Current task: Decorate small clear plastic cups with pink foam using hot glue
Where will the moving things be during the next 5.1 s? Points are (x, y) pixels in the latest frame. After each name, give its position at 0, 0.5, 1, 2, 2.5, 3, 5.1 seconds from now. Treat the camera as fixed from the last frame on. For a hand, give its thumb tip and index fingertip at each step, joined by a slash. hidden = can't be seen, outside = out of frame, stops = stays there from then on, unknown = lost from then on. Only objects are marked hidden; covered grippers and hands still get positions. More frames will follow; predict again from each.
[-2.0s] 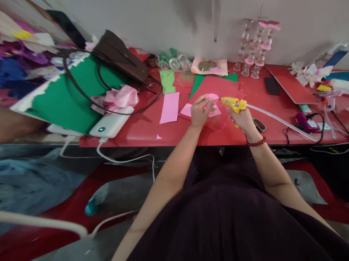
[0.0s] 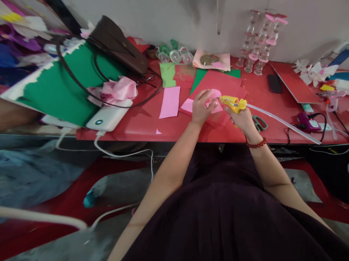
yellow hot glue gun: (233, 103) (233, 103) (229, 106) (238, 102) (274, 97) hidden (266, 101)
small pink foam square: (187, 105) (187, 105) (187, 105) (187, 105) (187, 105) (187, 105) (191, 94)
left hand: (215, 101)/(213, 92) (219, 101)/(211, 86) (218, 100)/(211, 85) (218, 102)/(208, 87) (218, 98)/(205, 84) unknown
right hand: (223, 106)/(225, 109) (221, 106)/(225, 111) (219, 109)/(222, 110) (228, 105)/(230, 111) (265, 107)/(268, 107) unknown

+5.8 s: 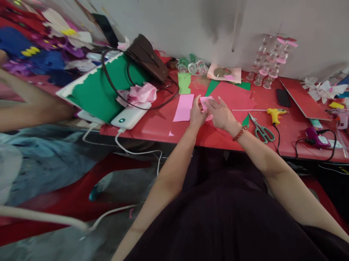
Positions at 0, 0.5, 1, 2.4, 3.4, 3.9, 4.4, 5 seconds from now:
small pink foam square: (206, 102) hidden hidden (210, 100) (209, 101) (222, 100) (231, 103) (233, 104)
left hand: (212, 106)/(202, 95) (210, 110)/(210, 97) (209, 110)/(211, 98) (213, 108)/(211, 101) (214, 110)/(209, 96) (212, 112)/(201, 94) (213, 114)/(203, 94) (214, 112)/(202, 94)
right hand: (213, 116)/(202, 101) (210, 116)/(201, 103) (211, 115)/(202, 104) (218, 114)/(206, 104) (217, 110)/(206, 105) (221, 102)/(214, 100) (235, 110)/(228, 103) (218, 111)/(213, 99)

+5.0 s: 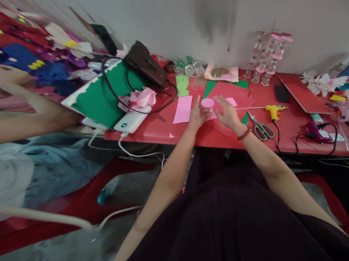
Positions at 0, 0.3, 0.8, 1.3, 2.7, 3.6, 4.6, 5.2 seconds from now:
clear plastic cup hourglass with round pink foam top: (207, 107) (210, 100) (222, 94) (229, 97) (224, 103) (223, 103) (208, 99) (219, 90)
green-handled scissors: (260, 128) (260, 128) (260, 128) (260, 128) (260, 128) (260, 128) (257, 128) (240, 114)
pink foam base piece: (212, 115) (216, 107) (233, 103) (237, 106) (232, 110) (229, 111) (212, 104) (223, 97)
left hand: (213, 112)/(200, 95) (219, 105)/(204, 87) (227, 97)/(214, 83) (235, 98)/(231, 81) (226, 94)/(226, 87) (223, 97)/(221, 100) (206, 91)/(207, 92) (218, 83)/(215, 85)
right hand: (217, 111)/(210, 100) (219, 107)/(220, 97) (229, 98)/(226, 100) (233, 96)/(230, 101) (227, 101)/(224, 104) unknown

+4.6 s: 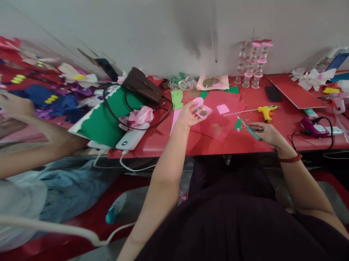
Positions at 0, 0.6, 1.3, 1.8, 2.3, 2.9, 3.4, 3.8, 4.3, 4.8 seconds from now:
clear plastic cup hourglass with round pink foam top: (200, 107) (209, 99) (212, 103) (212, 105) (211, 107) (211, 108) (212, 108) (215, 112) (214, 112) (211, 112)
green-handled scissors: (251, 130) (230, 118) (231, 120) (232, 122) (231, 124) (232, 126) (234, 126) (235, 123) (234, 125) (232, 126)
pink foam base piece: (203, 112) (211, 105) (215, 108) (214, 110) (213, 112) (213, 113) (215, 114) (218, 116) (217, 117) (215, 117)
left hand: (197, 101)/(198, 102) (206, 92)/(204, 94) (210, 97)/(208, 98) (209, 100)/(209, 100) (208, 102)/(208, 104) (207, 103)/(209, 104) (208, 103)/(210, 105) (212, 106)/(213, 106) (210, 107)/(210, 107) (207, 108)/(208, 106)
right hand: (248, 133)/(246, 126) (223, 115)/(226, 120) (224, 117)/(227, 120) (224, 120)/(229, 124) (223, 123)/(229, 125) (223, 126)/(228, 127) (227, 127)/(231, 126) (229, 122)/(232, 125) (227, 124)/(231, 126) (225, 126)/(229, 127)

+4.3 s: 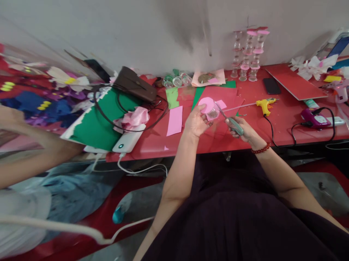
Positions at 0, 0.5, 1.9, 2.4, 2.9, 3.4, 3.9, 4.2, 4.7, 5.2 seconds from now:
green-handled scissors: (231, 122) (229, 123) (224, 126) (224, 127) (225, 127) (227, 124) (227, 124) stops
right hand: (223, 121)/(228, 122) (221, 123)/(226, 124) (215, 126)/(221, 127) (215, 127)/(221, 127) (217, 126)/(223, 128) (219, 123)/(225, 125) (219, 124)/(225, 126) (219, 125)/(227, 126) (218, 128)/(226, 129) (220, 128)/(226, 127)

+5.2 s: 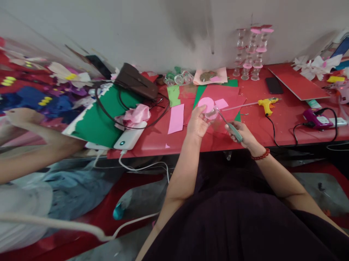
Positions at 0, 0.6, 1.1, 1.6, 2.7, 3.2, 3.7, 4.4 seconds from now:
clear plastic cup hourglass with round pink foam top: (209, 109) (210, 108) (209, 108) (207, 110) (205, 116) (203, 114) (197, 111) (200, 113)
green-handled scissors: (230, 125) (232, 124) (232, 123) (232, 125) (237, 121) (235, 125) (234, 124) (222, 123)
pink foam base piece: (213, 114) (215, 113) (213, 112) (212, 114) (219, 122) stops
left hand: (205, 105)/(203, 105) (206, 105)/(206, 102) (204, 105)/(206, 100) (202, 107)/(206, 103) (200, 115)/(204, 106) (197, 113)/(200, 107) (190, 109)/(195, 107) (195, 109)/(199, 107)
right hand: (222, 127)/(227, 126) (223, 124)/(229, 124) (222, 123)/(230, 125) (221, 126)/(228, 127) (232, 127)/(236, 121) (228, 128)/(232, 124) (226, 127)/(232, 124) (214, 124)/(221, 123)

